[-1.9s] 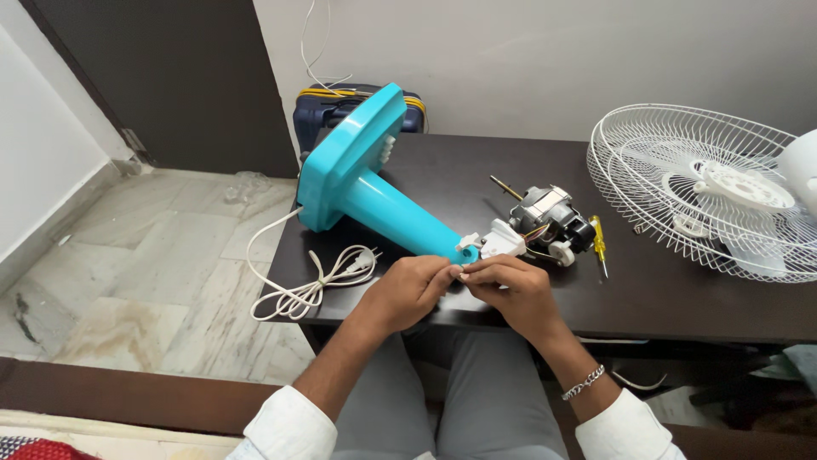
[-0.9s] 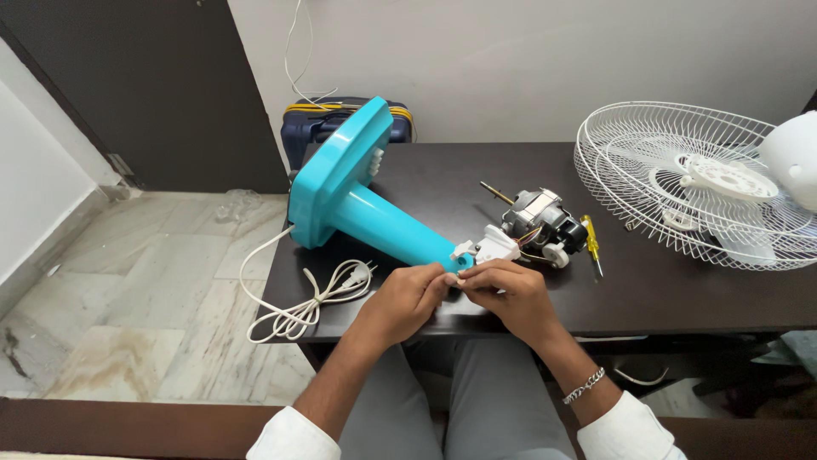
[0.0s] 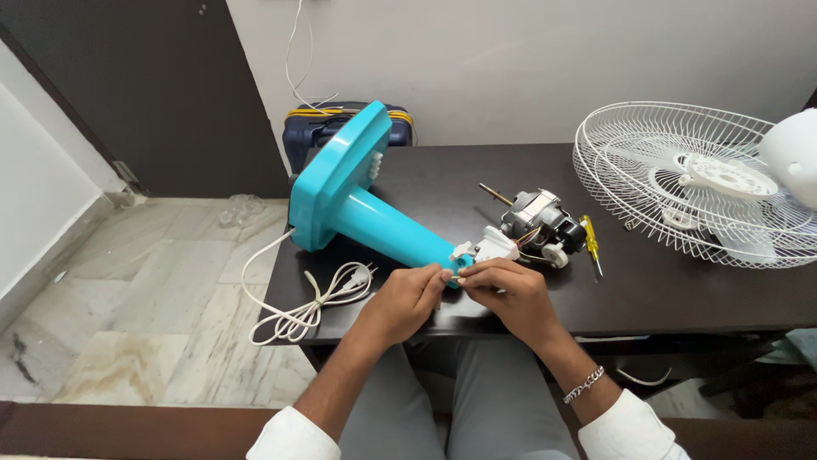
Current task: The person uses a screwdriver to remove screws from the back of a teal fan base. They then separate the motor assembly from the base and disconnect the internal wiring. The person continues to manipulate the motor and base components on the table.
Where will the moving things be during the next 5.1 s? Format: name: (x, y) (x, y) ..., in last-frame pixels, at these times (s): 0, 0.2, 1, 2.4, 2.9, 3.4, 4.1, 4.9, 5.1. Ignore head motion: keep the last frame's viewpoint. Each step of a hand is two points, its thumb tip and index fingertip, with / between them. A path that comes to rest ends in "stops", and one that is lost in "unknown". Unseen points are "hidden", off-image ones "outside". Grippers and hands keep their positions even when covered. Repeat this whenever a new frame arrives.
small metal bolt: (454, 277) (457, 278) (448, 234) (462, 261) (469, 253) (468, 262) (525, 255) (511, 249) (521, 241)
left hand: (450, 272)/(441, 291) (448, 272)/(441, 282) (441, 221)/(442, 252) (457, 257)/(445, 263) (462, 257)/(462, 241) (459, 257)/(450, 264) (463, 253)/(463, 236) (506, 263)/(515, 235) (466, 267)/(441, 258)
right hand: (465, 288)/(465, 279) (465, 289)/(466, 280) (456, 249)/(452, 234) (467, 274)/(468, 257) (476, 265)/(477, 256) (477, 271)/(475, 268) (514, 258)/(509, 263) (516, 249)/(501, 252) (567, 215)/(555, 233)

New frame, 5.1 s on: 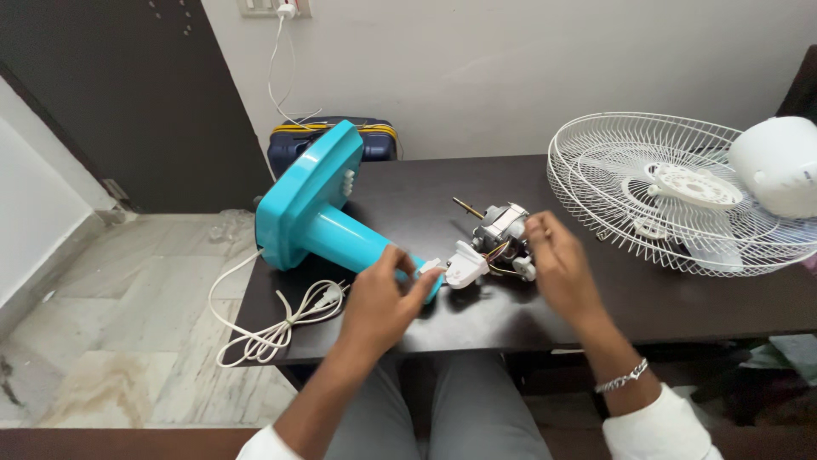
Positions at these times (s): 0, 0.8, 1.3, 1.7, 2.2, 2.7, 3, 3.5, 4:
teal fan base with power cord: (319, 225) (311, 224) (310, 225) (316, 224) (317, 222) (304, 221) (304, 220) (306, 223) (292, 231)
metal fan motor with white bracket: (507, 233) (504, 232) (503, 232) (506, 233) (508, 230) (514, 225) (527, 221) (542, 216) (546, 221)
small metal bolt: (494, 251) (531, 222) (552, 205) (553, 206) (554, 208) (554, 210) (569, 221) (587, 230) (589, 237)
left hand: (438, 279)/(415, 270) (398, 256)/(387, 255) (403, 253)/(391, 248) (407, 254)/(394, 250) (409, 255)/(397, 251) (399, 242)/(388, 238) (407, 234)/(406, 229) (416, 234)/(417, 222) (414, 239)/(395, 208)
right hand: (538, 224)/(528, 243) (484, 229)/(525, 206) (509, 211)/(530, 207) (495, 236)/(530, 212) (496, 236)/(529, 205) (502, 228)/(537, 205) (508, 225)/(552, 211) (518, 225)/(571, 215) (516, 233)/(576, 218)

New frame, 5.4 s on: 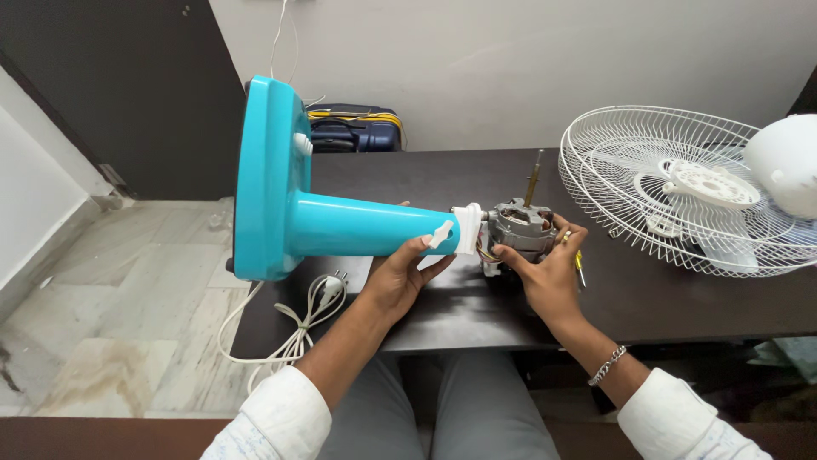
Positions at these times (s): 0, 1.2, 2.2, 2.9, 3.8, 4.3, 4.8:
small metal bolt: (564, 236) (565, 239) (480, 249) (455, 242) (455, 240) (452, 245) hidden
left hand: (427, 239)/(410, 205) (426, 242)/(416, 205) (428, 245)/(425, 216) (428, 246)/(427, 213) (429, 246)/(428, 214) (430, 247)/(432, 218) (431, 248)/(427, 212)
right hand: (497, 246)/(549, 218) (549, 232)/(550, 216) (484, 245)/(482, 236) (464, 251)/(460, 236) (461, 254)/(459, 244) (462, 259)/(455, 253) (464, 260)/(459, 256)

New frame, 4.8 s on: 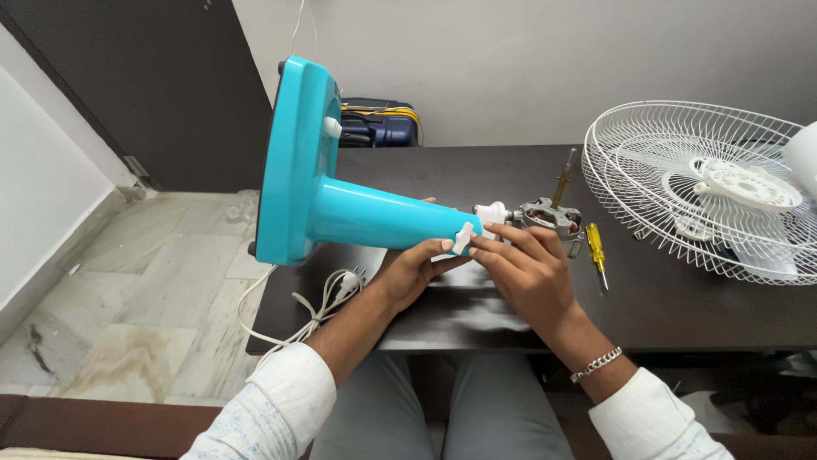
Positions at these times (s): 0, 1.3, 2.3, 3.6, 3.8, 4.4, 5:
left hand: (448, 242)/(444, 206) (444, 240)/(430, 197) stops
right hand: (481, 255)/(476, 251) (505, 215)/(508, 201) (463, 222)/(451, 224) (464, 222)/(450, 230) (468, 221)/(452, 227) (466, 209)/(449, 215) (450, 197)/(448, 197)

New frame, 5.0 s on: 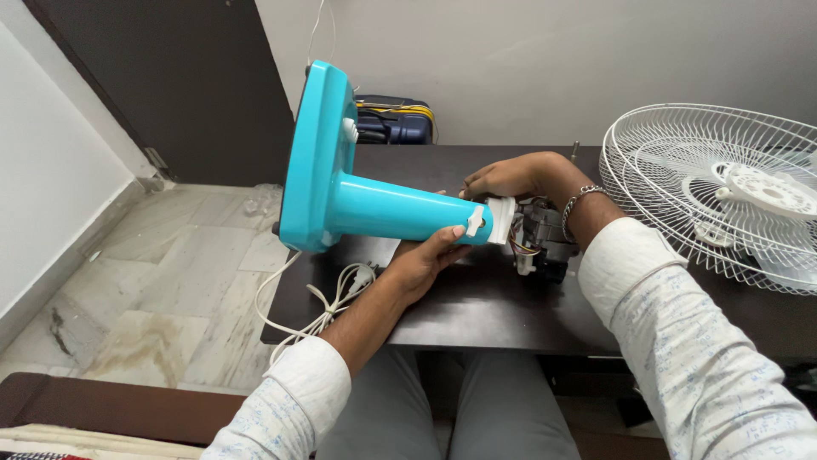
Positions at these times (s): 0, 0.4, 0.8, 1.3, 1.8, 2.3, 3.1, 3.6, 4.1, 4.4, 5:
teal fan base with power cord: (342, 198) (342, 199) (342, 198) (343, 198) (344, 198) (346, 195) (357, 235) (354, 232) (360, 236) (360, 234) (341, 175)
metal fan motor with white bracket: (544, 236) (544, 236) (544, 236) (544, 236) (544, 236) (552, 216) (549, 213) (544, 214) (548, 225) (546, 224) (541, 232)
left hand: (458, 227)/(444, 197) (459, 229)/(444, 200) (461, 229)/(444, 200) (459, 228)/(446, 199) (457, 224)/(443, 197) (455, 220)/(455, 207) (478, 254)/(476, 199) (488, 269)/(494, 218) (497, 278)/(509, 226) (498, 270)/(508, 215) (502, 193)/(496, 175)
right hand: (467, 195)/(464, 196) (464, 198)/(476, 199) (472, 200)/(477, 205) (463, 187)/(461, 191) (491, 230)/(499, 204) (478, 248)/(486, 226) (486, 247)/(503, 217) (495, 257)/(517, 220) (534, 283)/(578, 209) (538, 266)/(577, 220) (559, 231)/(602, 192)

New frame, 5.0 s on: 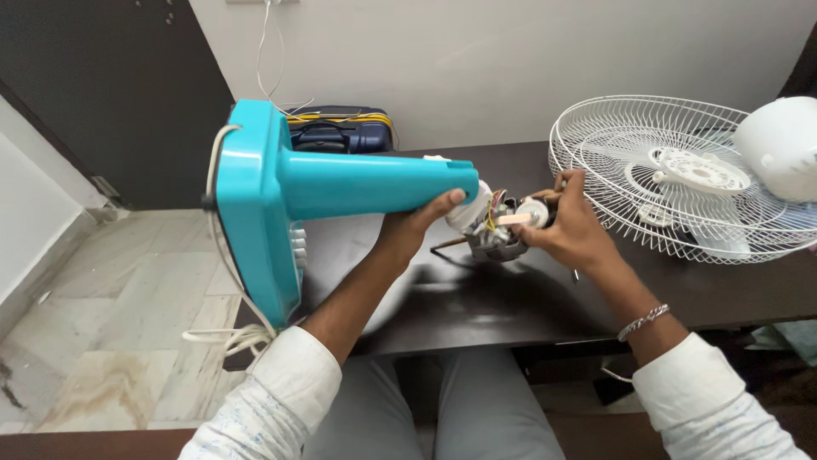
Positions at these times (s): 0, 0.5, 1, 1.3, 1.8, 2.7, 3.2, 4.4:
teal fan base with power cord: (291, 192) (305, 154) (313, 188) (310, 193) (318, 194) (315, 189) stops
left hand: (456, 196)/(450, 178) (441, 163)/(436, 175) (435, 192)/(437, 205) (432, 197)/(435, 209) (430, 203)/(441, 214) (418, 209)/(440, 222) (417, 210)/(441, 222) (411, 207)/(438, 219)
right hand: (517, 227)/(554, 186) (508, 191)/(522, 171) (501, 201)/(507, 207) (496, 200)/(505, 198) (479, 170)/(476, 172) (439, 203)/(437, 195) (438, 203)/(433, 194) (427, 202)/(432, 184)

